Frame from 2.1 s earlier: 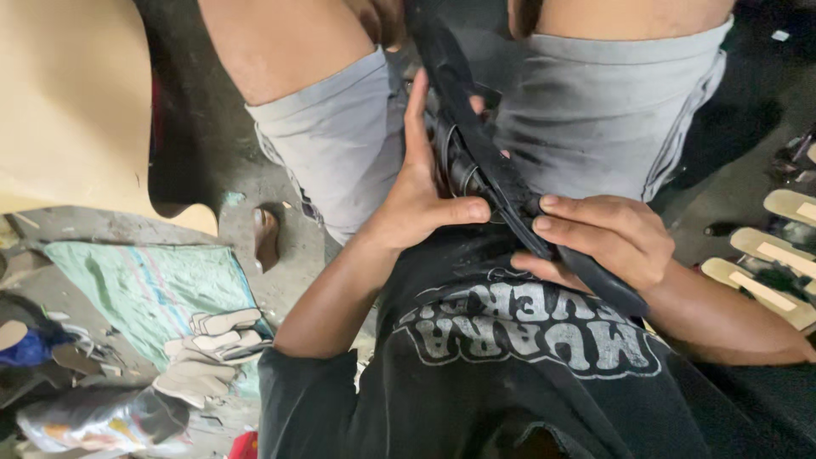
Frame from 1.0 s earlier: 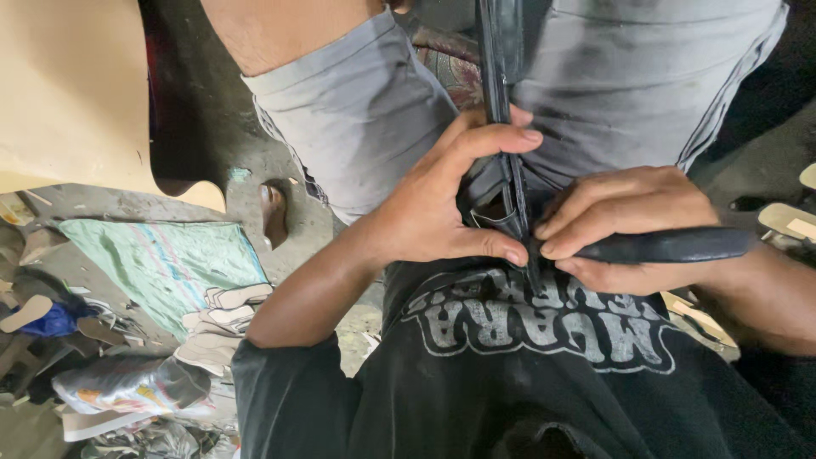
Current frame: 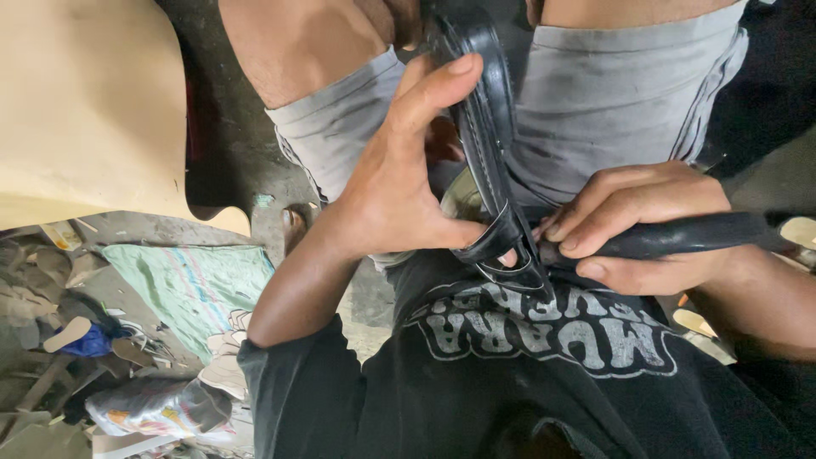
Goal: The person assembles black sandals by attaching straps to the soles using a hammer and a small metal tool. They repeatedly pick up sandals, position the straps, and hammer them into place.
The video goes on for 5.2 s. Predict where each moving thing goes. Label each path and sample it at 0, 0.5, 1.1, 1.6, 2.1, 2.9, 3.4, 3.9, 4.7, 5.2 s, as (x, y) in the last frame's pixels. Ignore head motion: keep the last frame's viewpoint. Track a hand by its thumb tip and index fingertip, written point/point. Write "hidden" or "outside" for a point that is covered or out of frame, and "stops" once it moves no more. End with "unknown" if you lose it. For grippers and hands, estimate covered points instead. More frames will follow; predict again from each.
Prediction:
black cross-strap sandal: (487, 159) (504, 167) (513, 176) (541, 181) (459, 130) outside outside outside outside outside
black-handled hammer: (644, 240) (647, 237) (648, 217) (674, 205) (611, 178) stops
left hand: (499, 242)/(467, 69) (504, 233)/(484, 105) (499, 221)/(475, 115) (525, 229)/(527, 119) (422, 111)/(460, 38) outside outside outside outside outside
right hand: (581, 265)/(575, 249) (579, 262)/(573, 244) (580, 238)/(575, 218) (600, 255)/(578, 234) (605, 223)/(588, 159) (682, 21)/(744, 6) outside outside (571, 183)/(568, 185) (606, 261)/(584, 267)

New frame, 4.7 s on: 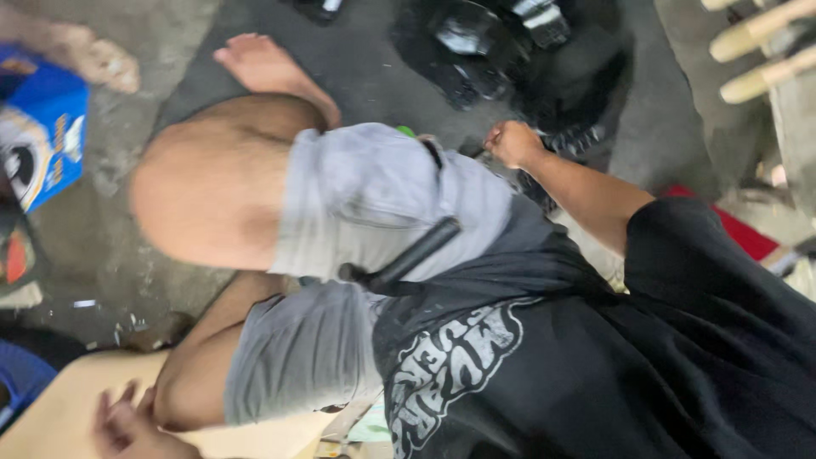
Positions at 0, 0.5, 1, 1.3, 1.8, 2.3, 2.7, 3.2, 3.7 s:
stack of black soles: hidden (583, 153) (576, 184) (566, 182) (616, 152) (258, 366) (217, 395) (105, 405) outside
left hand: (127, 397)/(113, 390) (84, 387)/(112, 357) (57, 352)/(76, 336) (56, 380)/(66, 362) (99, 387)/(94, 375) outside (258, 412)/(191, 445) (153, 446)/outside outside
right hand: (485, 138)/(488, 136) (588, 150)/(585, 165) (540, 160)/(519, 180) (535, 172)/(513, 184) (594, 166)/(595, 164) (308, 347)/(202, 378) (280, 367)/(116, 393) (136, 361)/(4, 345) outside

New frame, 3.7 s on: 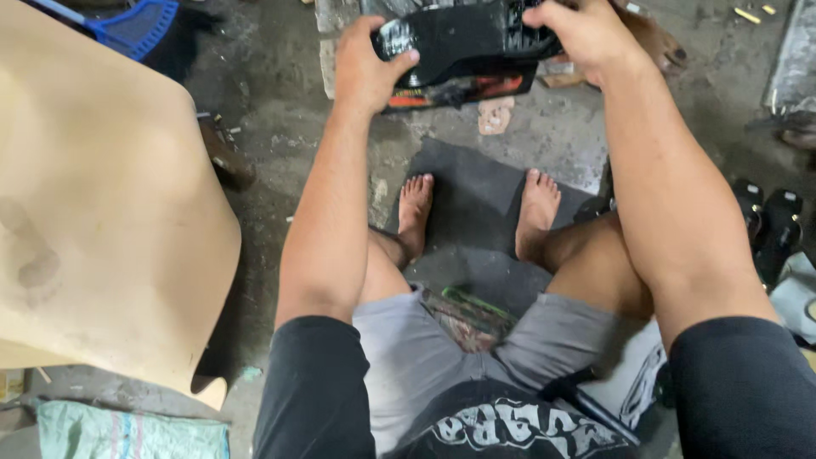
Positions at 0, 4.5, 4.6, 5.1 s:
stack of black soles: (465, 38) (447, 59) stops
black buckled sandal upper with tan underside: hidden outside outside (564, 260)
left hand: (414, 63)/(380, 28) outside outside (591, 390)/(571, 213)
right hand: (533, 27)/(534, 16) outside outside (598, 341)/(604, 309)

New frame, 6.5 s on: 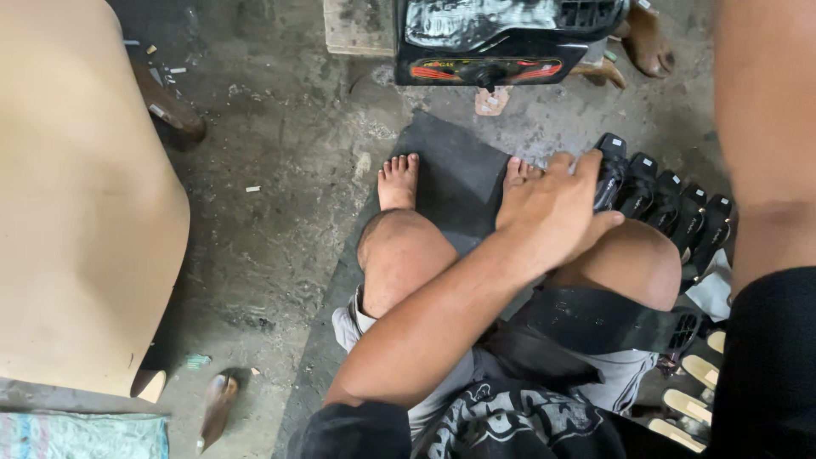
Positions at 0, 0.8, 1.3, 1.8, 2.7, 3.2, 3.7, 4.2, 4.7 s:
black heeled sole: (606, 321) (606, 321) (586, 305) (573, 299) (585, 421) (563, 415) (563, 406) (555, 421) (545, 424)
black buckled sandal upper with tan underside: hidden (592, 320) (540, 370) (535, 366) (544, 384) (548, 405) (544, 425) (549, 396) (542, 393)
left hand: (618, 219)/(593, 151) (606, 303)/(597, 240) (538, 342)/(525, 303) (535, 338)/(515, 287) (537, 351)/(538, 314) (516, 429)/(559, 347) (512, 449)/(568, 359) (576, 436)/(571, 369) (568, 424)/(569, 365)
right hand: (503, 144)/(499, 138) (670, 367)/(689, 337) (683, 337)/(686, 332) (633, 334)/(662, 297) (624, 414)/(619, 378) (582, 404)/(587, 367) (576, 396)/(584, 361) (575, 403)/(576, 366) (564, 411)/(566, 368)

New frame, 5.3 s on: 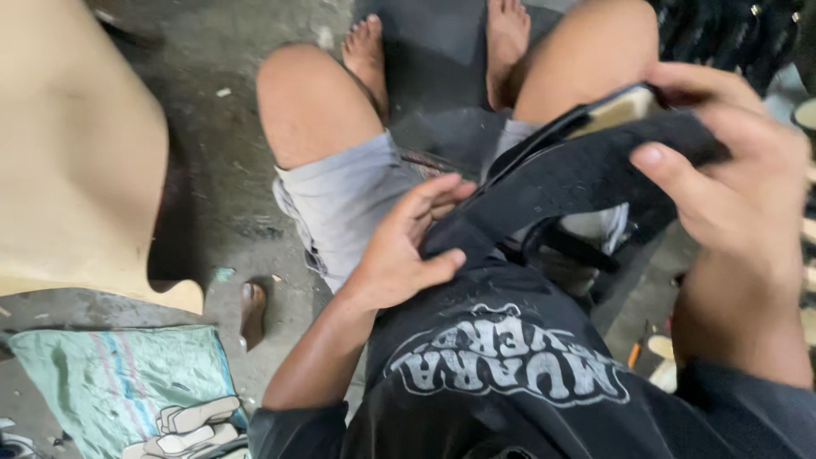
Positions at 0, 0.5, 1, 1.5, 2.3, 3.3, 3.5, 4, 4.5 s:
black heeled sole: (567, 185) (556, 191) (518, 186) (489, 177) (504, 168) (548, 90) (546, 76) (517, 114) (521, 117)
black buckled sandal upper with tan underside: (561, 134) (536, 153) (500, 151) (485, 162) (506, 156) (534, 106) (531, 97) (513, 129) (517, 132)
left hand: (464, 253)/(454, 180) (503, 231)/(497, 236) (487, 184)/(477, 140) (485, 137)/(485, 90) (498, 102)/(478, 98) (589, 110)/(590, 80) (586, 95)/(582, 72) (587, 142)/(582, 128) (577, 149)/(581, 122)
right hand: (632, 159)/(653, 135) (592, 154)/(618, 132) (554, 135)/(573, 114) (522, 110)/(546, 97) (555, 96)/(555, 83) (620, 117)/(652, 77) (621, 104)/(645, 78) (601, 143)/(622, 109) (582, 156)/(596, 121)

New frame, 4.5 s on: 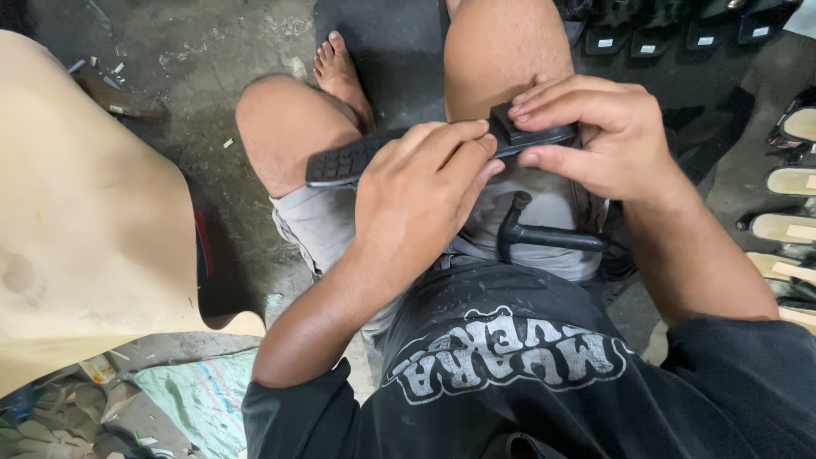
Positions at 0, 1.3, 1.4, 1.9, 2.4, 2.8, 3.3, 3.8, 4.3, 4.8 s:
black-handled hammer: (551, 237) (551, 237) (551, 237) (551, 237) (551, 237) (551, 237) (551, 237) (594, 260) (551, 290) (543, 283)
black heeled sole: (440, 143) (464, 130) (465, 131) (542, 144) (540, 209) (501, 219) (354, 160) (449, 255) (444, 257) (438, 250)
black buckled sandal upper with tan underside: (440, 158) (462, 147) (464, 147) (540, 160) (540, 235) (501, 244) (382, 183) (457, 278) (458, 273) (452, 271)
left hand: (496, 166)/(489, 141) (508, 151)/(478, 140) (506, 153)/(475, 139) (539, 181)/(511, 149) (530, 303)/(505, 263) (484, 320)/(450, 281) (287, 210)/(237, 170) (432, 261)/(416, 215) (462, 277)/(437, 231) (467, 270)/(431, 223)
right hand: (525, 158)/(527, 121) (559, 148)/(547, 105) (562, 146)/(550, 108) (642, 177)/(629, 114) (567, 321)/(548, 258) (532, 316)/(489, 266) (538, 242)/(530, 215) (551, 252)/(546, 216) (481, 277)/(472, 256) (484, 273)/(473, 254)

